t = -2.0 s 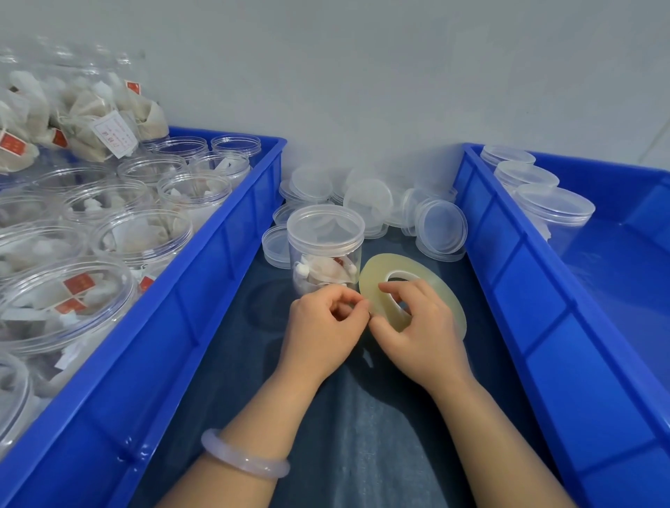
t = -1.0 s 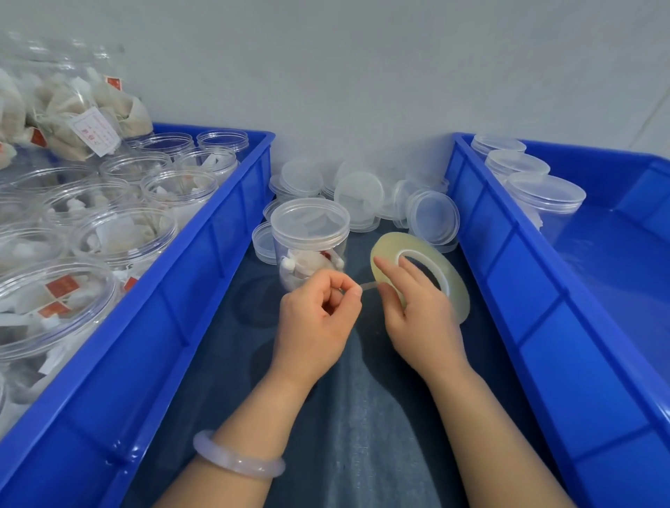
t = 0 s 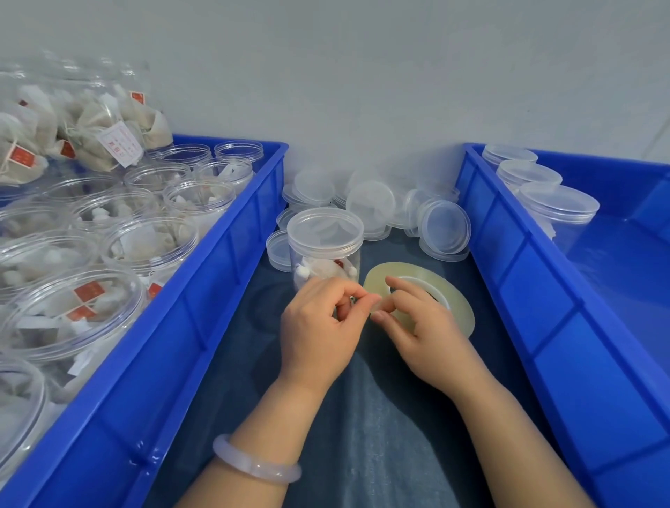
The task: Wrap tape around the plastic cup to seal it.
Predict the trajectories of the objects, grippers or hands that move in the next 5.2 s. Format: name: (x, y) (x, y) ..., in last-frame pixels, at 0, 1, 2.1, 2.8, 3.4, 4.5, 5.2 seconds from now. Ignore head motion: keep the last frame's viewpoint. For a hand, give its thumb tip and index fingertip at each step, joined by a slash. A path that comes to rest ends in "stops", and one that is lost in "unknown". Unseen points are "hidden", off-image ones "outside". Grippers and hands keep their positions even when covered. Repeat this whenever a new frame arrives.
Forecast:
clear lidded cup of tea bags: (326, 255) (319, 302) (322, 304) (308, 305) (308, 309) (319, 314) (318, 303)
roll of clear yellowish tape: (419, 301) (427, 313) (422, 314) (427, 311) (416, 285) (423, 277) (423, 277)
left hand: (371, 292)/(361, 298) (324, 256)/(317, 237) (350, 281)/(320, 239) (314, 258)/(300, 238) (308, 254)/(297, 241) (317, 256)/(311, 246) (364, 272)/(298, 216)
right hand: (370, 313)/(372, 320) (356, 275)/(373, 297) (346, 280)/(363, 300) (370, 260)/(376, 278) (358, 257)/(377, 277) (360, 255)/(383, 259) (344, 257)/(368, 281)

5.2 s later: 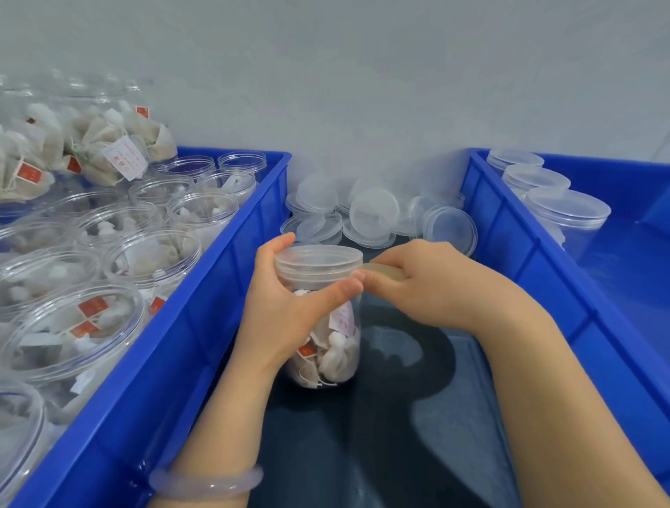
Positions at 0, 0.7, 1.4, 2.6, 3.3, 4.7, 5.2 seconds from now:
clear lidded cup of tea bags: (321, 316) (319, 331) (324, 318) (334, 325) (327, 328) (315, 311) (317, 327)
roll of clear yellowish tape: (429, 288) (429, 278) (433, 294) (426, 303) (423, 276) (425, 310) (412, 286)
left hand: (368, 285)/(300, 227) (325, 280)/(310, 241) (324, 272)/(297, 233) (322, 263)/(342, 250) (330, 282)/(311, 242) (358, 300)/(290, 222) (327, 297)/(306, 238)
right hand: (348, 269)/(372, 292) (366, 265)/(367, 261) (347, 267)/(365, 285) (353, 247)/(346, 260) (376, 278)/(360, 250) (359, 293)/(357, 276) (351, 282)/(349, 257)

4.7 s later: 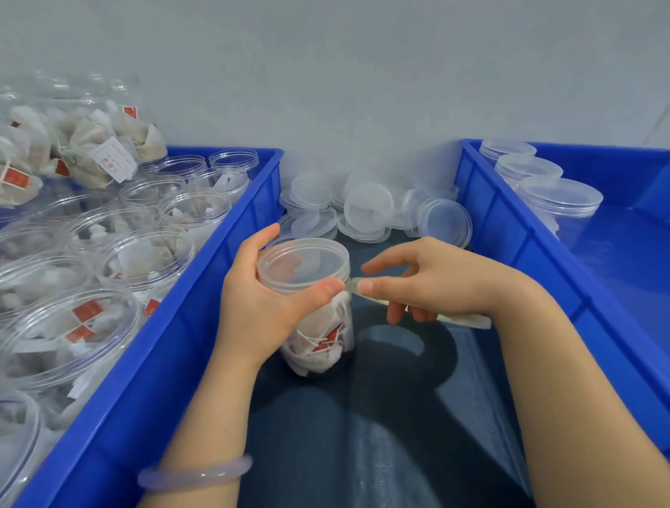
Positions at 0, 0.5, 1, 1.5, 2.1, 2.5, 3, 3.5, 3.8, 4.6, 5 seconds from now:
clear lidded cup of tea bags: (312, 308) (314, 324) (327, 322) (315, 315) (321, 299) (323, 300) (311, 284) (318, 283) (318, 282) (318, 281) (325, 290)
roll of clear yellowish tape: (421, 303) (407, 280) (418, 284) (412, 270) (413, 281) (440, 321) (417, 296) (410, 299) stops
left hand: (354, 296)/(284, 219) (323, 293)/(300, 235) (341, 309)/(333, 247) (374, 276)/(366, 245) (379, 270)/(371, 261) (358, 262)/(356, 259) (275, 196)/(283, 183) (260, 248)/(298, 241) (259, 249)/(298, 242) (257, 247)/(299, 243) (266, 248)/(310, 246)
right hand: (355, 288)/(352, 271) (347, 277)/(344, 253) (348, 283)/(366, 256) (353, 270)/(361, 260) (364, 275)/(367, 283) (376, 296)/(373, 301) (360, 310)/(357, 307) (344, 273)/(342, 253) (340, 274)/(344, 275) (351, 271)/(356, 277) (366, 248)/(358, 251)

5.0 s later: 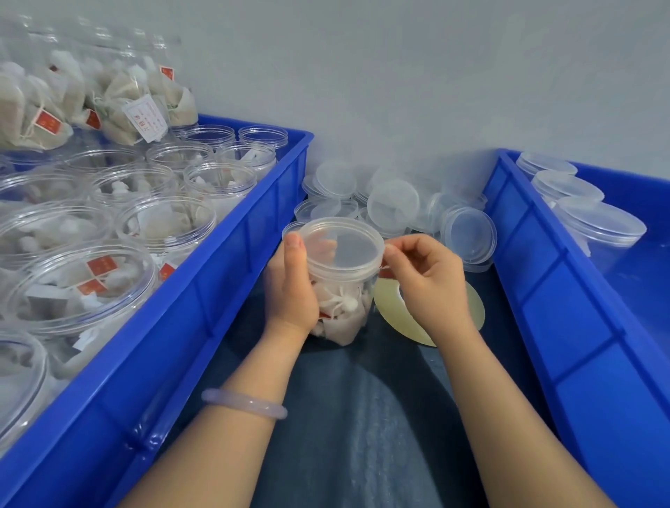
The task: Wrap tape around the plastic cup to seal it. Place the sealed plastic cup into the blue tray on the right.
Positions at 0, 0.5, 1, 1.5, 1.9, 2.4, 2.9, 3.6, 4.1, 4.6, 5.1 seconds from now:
clear lidded cup of tea bags: (339, 282) (341, 284) (326, 299) (335, 303) (332, 306) (335, 312) (334, 308) (335, 315) (336, 319) (530, 273) outside
left hand: (289, 230)/(332, 235) (305, 235)/(331, 235) (270, 176)/(328, 201) (301, 195)/(346, 229) (314, 205)/(344, 217) (322, 210)/(365, 236) (309, 197)/(333, 203) (335, 201)/(352, 207) (324, 225)/(330, 217) (448, 113)/(498, 95) outside
right hand: (389, 246)/(381, 247) (393, 210)/(369, 204) (363, 207)/(337, 202) (378, 195)/(350, 190) (367, 210)/(348, 193) (365, 199)/(310, 237) (375, 199)/(336, 205) (355, 212)/(326, 211) (347, 230)/(338, 230) (554, 114)/(504, 120) outside

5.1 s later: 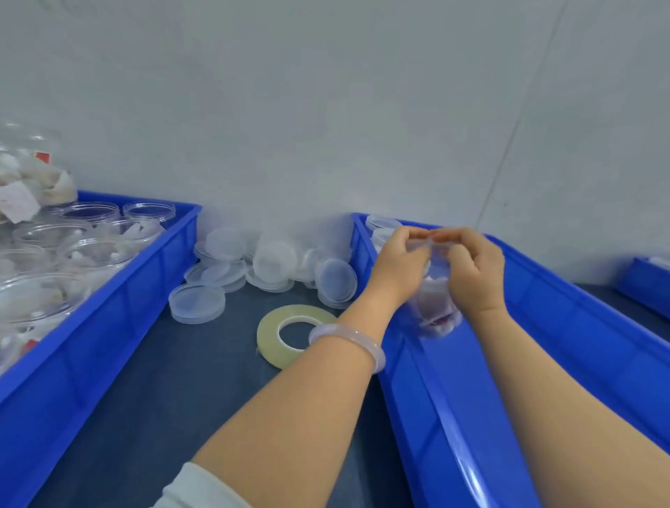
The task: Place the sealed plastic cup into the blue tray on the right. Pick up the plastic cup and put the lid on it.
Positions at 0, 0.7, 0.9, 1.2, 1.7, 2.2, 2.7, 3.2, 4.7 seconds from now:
clear lidded cup of tea bags: (434, 288) (416, 307) stops
clear cup of tea bags with white label: (13, 180) (13, 180) (13, 180) (13, 180) (13, 180) (14, 180) (200, 203) (229, 328) (229, 338)
translucent round plastic lid: (336, 280) (336, 280) (336, 280) (336, 280) (336, 280) (336, 280) (336, 280) (336, 280) (211, 292)
left hand: (424, 247)/(432, 235) (368, 279)/(372, 260) (279, 250)/(288, 231) (92, 215)/(95, 213) (6, 201)/outside (10, 189)/(11, 168) (197, 145)/(189, 154) (221, 276)/(217, 262) (188, 289)/(221, 289)
right hand: (456, 251)/(432, 238) (392, 266)/(395, 263) (288, 240)/(285, 226) (113, 228)/(112, 210) (41, 207)/(48, 179) (68, 217)/(78, 186) (145, 194)/(199, 182) (209, 349)/(229, 288) (175, 290)/(190, 266)

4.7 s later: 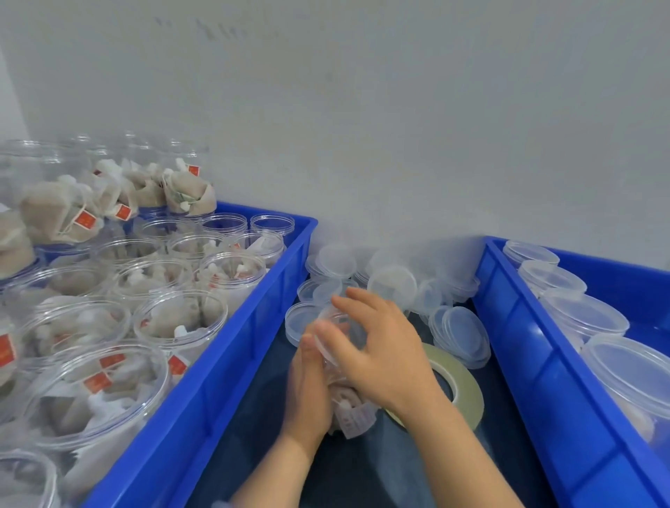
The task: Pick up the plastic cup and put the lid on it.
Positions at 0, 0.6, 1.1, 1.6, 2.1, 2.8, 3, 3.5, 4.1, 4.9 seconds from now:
clear cup of tea bags with white label: (347, 377) (345, 380) (346, 382) (348, 382) (347, 383) (347, 379) (348, 379) (357, 387) (354, 391) (354, 407)
translucent round plastic lid: (345, 333) (344, 333) (343, 334) (349, 338) (350, 342) (348, 339) (351, 336) (363, 338) (367, 338) (362, 346)
left hand: (317, 323)/(346, 323) (301, 324)/(341, 325) (314, 339)/(345, 344) (303, 326)/(350, 329) (300, 328)/(347, 330) (315, 322)/(352, 327) (314, 323)/(356, 338) (388, 405)/(360, 343) (384, 404)/(366, 341) (363, 405)/(365, 345)
right hand: (310, 328)/(322, 296) (305, 359)/(310, 307) (295, 338)/(324, 294) (322, 361)/(318, 308) (331, 381)/(335, 340) (308, 366)/(336, 304) (306, 346)/(344, 306) (315, 359)/(346, 310) (334, 359)/(330, 321) (350, 370)/(331, 317)

